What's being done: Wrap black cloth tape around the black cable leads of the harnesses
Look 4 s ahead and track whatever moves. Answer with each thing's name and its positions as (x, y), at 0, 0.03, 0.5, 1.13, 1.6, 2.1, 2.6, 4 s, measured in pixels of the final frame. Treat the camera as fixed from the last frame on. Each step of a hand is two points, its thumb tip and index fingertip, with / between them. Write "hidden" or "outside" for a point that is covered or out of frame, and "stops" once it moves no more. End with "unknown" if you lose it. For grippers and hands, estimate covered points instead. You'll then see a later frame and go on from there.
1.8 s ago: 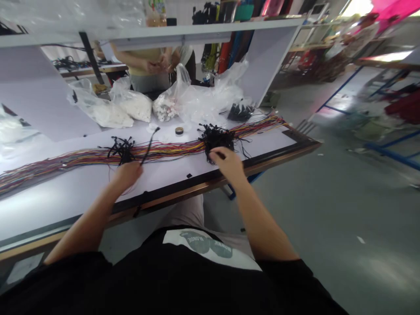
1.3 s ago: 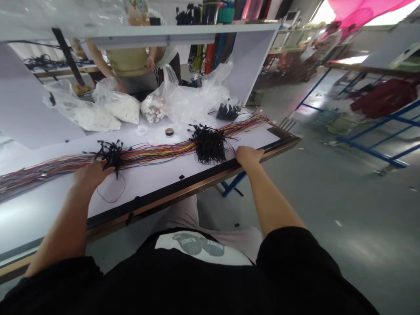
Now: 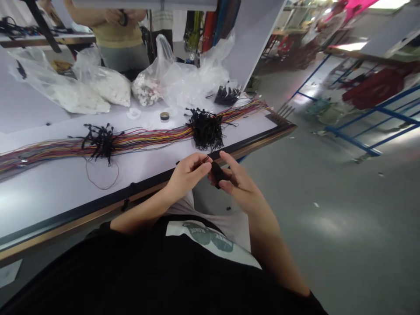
black cloth tape roll: hidden hidden (221, 173) (226, 161) (228, 164) (220, 165) (217, 164) (202, 157)
black cable lead with connector: (209, 159) (209, 160) (207, 164) (217, 170) (213, 162) (216, 164) (216, 166) (220, 171)
left hand: (210, 164)/(211, 163) (212, 167)/(212, 164) (210, 167)/(207, 173) (214, 170)/(215, 174) (208, 164)/(207, 166) (212, 165)/(212, 165) (212, 163)/(209, 168) (215, 163)/(212, 164)

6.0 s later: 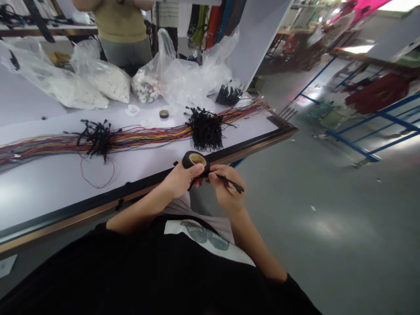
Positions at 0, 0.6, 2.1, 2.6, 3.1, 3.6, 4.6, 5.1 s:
black cloth tape roll: hidden (203, 164) (201, 158) (203, 193) (207, 163) (204, 186) (202, 172) (208, 179)
black cable lead with connector: (223, 179) (224, 177) (230, 177) (237, 176) (237, 182) (245, 182) (244, 183) (237, 173)

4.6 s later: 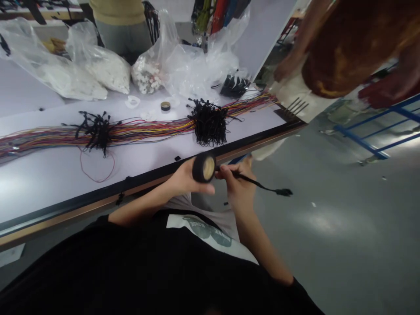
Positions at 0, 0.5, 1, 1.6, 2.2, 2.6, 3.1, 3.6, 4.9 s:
black cloth tape roll: (205, 168) (210, 175) (211, 166) (207, 166) (210, 170) (219, 174) (208, 162) hidden hidden
black cable lead with connector: (248, 179) (242, 169) (206, 160) (190, 159) (194, 167) (214, 166) (196, 165) (98, 136) hidden
left hand: (214, 184)/(211, 169) (210, 170)/(210, 172) (203, 162)/(200, 167) (200, 174)/(198, 176) (200, 188)/(195, 191) unknown
right hand: (221, 165)/(222, 173) (216, 163)/(218, 170) (203, 168)/(202, 163) (204, 173)/(195, 165) (206, 180)/(201, 176) (212, 173)/(208, 171) (195, 159)/(200, 166) (237, 119)/(237, 115) (236, 108)/(238, 110)

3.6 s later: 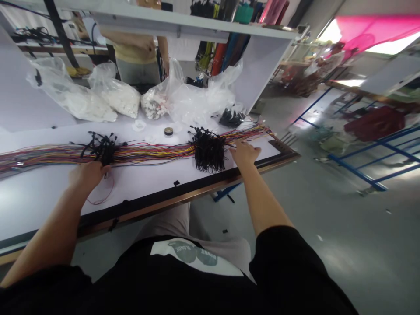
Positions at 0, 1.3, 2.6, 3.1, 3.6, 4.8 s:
black cloth tape roll: hidden hidden hidden hidden (208, 143) (203, 157)
black cable lead with connector: hidden (228, 136) (201, 142) (200, 141) (195, 137) (192, 169)
left hand: (117, 165)/(102, 175) (202, 159)/(201, 153) (197, 140)/(197, 140) (192, 136)/(191, 136) (194, 133)/(187, 133) (201, 136)/(203, 139)
right hand: (232, 147)/(233, 143) (232, 138)/(234, 140) (206, 146)/(207, 150) (211, 141)/(211, 145) (198, 139)/(201, 139) (198, 147)/(202, 155)

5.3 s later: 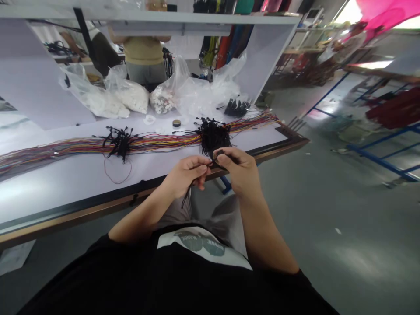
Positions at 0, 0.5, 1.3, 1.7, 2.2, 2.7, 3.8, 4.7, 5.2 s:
black cloth tape roll: (223, 159) (212, 173) (217, 176) (222, 178) (222, 176) (212, 165) (212, 166) (212, 168) (200, 173)
black cable lead with connector: (198, 175) (203, 162) (204, 172) (204, 175) (211, 171) (213, 179) (224, 179) (219, 177) (225, 176)
left hand: (214, 167)/(210, 168) (201, 164)/(202, 162) (206, 173)/(205, 176) (206, 167)/(206, 169) (212, 173)/(208, 172) (217, 180)/(209, 182) (217, 175)/(210, 168) (212, 180)/(213, 181) (206, 182)/(208, 174)
right hand: (216, 155)/(211, 153) (209, 180)/(217, 151) (214, 175)/(209, 166) (216, 173)/(212, 175) (213, 173)/(209, 175) (218, 175)/(207, 168) (222, 175)/(226, 181) (218, 174)/(222, 178) (225, 169)/(227, 179)

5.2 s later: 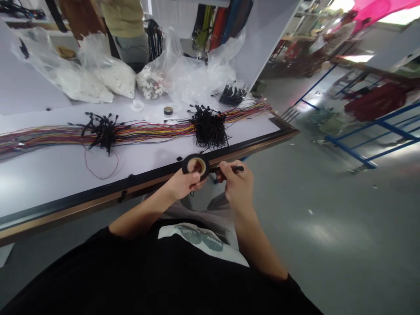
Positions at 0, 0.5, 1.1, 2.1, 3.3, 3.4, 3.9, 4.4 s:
black cloth tape roll: (196, 167) (213, 161) (211, 184) (205, 178) (204, 161) (204, 160) (204, 188) (201, 160)
black cable lead with connector: (222, 170) (219, 171) (224, 174) (223, 175) (225, 169) (229, 170) (232, 166) (233, 170)
left hand: (203, 177)/(204, 168) (208, 173)/(206, 174) (209, 204)/(207, 178) (207, 183)/(200, 176) (204, 175)/(203, 175) (206, 173)/(200, 166) (205, 208)/(205, 176) (205, 175)/(199, 170)
right hand: (221, 162)/(223, 172) (213, 169)/(217, 169) (214, 170)/(219, 176) (210, 169)/(214, 175) (206, 169)/(210, 171) (208, 168)/(212, 172) (212, 165)/(216, 170) (208, 168)/(211, 172)

